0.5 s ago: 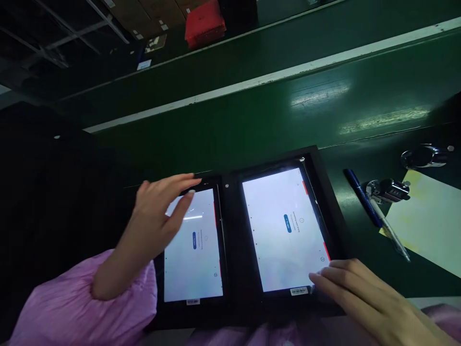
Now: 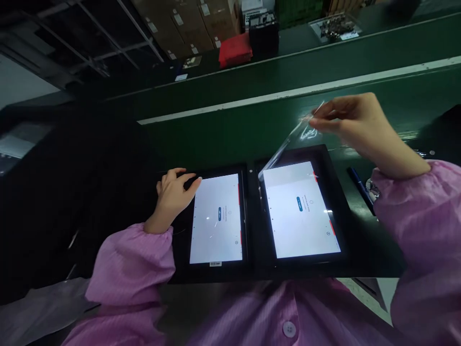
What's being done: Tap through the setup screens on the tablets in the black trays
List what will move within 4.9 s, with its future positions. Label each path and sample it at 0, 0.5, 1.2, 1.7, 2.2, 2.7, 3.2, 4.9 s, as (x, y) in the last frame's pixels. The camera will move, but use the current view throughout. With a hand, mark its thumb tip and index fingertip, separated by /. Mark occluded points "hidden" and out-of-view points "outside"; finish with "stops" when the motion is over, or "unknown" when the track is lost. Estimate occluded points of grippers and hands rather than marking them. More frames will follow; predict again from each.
clear protective film with small white label: (290, 142) (295, 143) (292, 187) (302, 190) (297, 177) (295, 195) (299, 206) (299, 206)
clear protective film: (217, 218) (212, 202) (217, 194) (221, 220) stops
left hand: (198, 178)/(197, 180) (197, 196)/(188, 203) (209, 192)/(209, 195) (244, 204)/(240, 176) (282, 179)/(284, 155) (281, 176)/(278, 159) (276, 171)/(280, 167) (292, 195)/(293, 201)
right hand: (306, 124)/(309, 124) (330, 124)/(318, 124) (334, 174)/(320, 173) (330, 161)/(320, 158) unknown

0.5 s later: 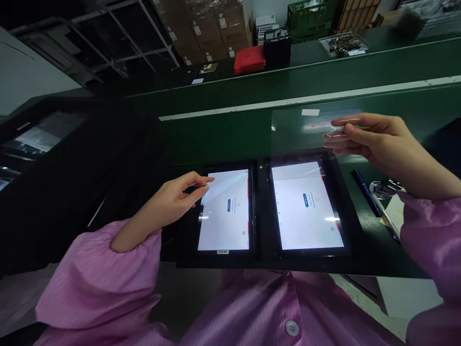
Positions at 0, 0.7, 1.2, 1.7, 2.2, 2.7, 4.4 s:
clear protective film with small white label: (304, 142) (301, 181) (310, 185) (305, 173) (302, 191) (305, 201) (305, 201)
clear protective film: (225, 192) (229, 186) (230, 210) stops
left hand: (216, 182)/(204, 190) (224, 181)/(222, 185) (255, 194)/(252, 170) (290, 174)/(294, 153) (289, 173)/(286, 158) (284, 169)/(287, 166) (301, 187)/(302, 192)
right hand: (338, 126)/(327, 126) (341, 167)/(328, 168) (337, 159)/(327, 156) unknown

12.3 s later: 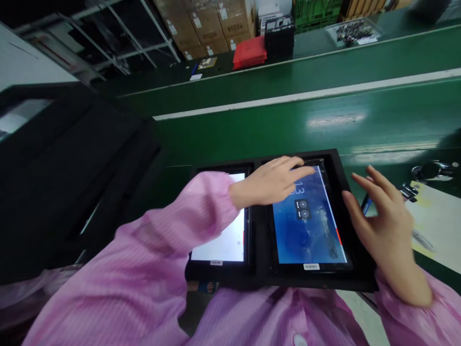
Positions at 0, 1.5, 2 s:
silver-white pen: (419, 237) hidden (445, 266)
left hand: (291, 182)/(311, 175) (286, 223)/(301, 217) (283, 231)/(307, 227)

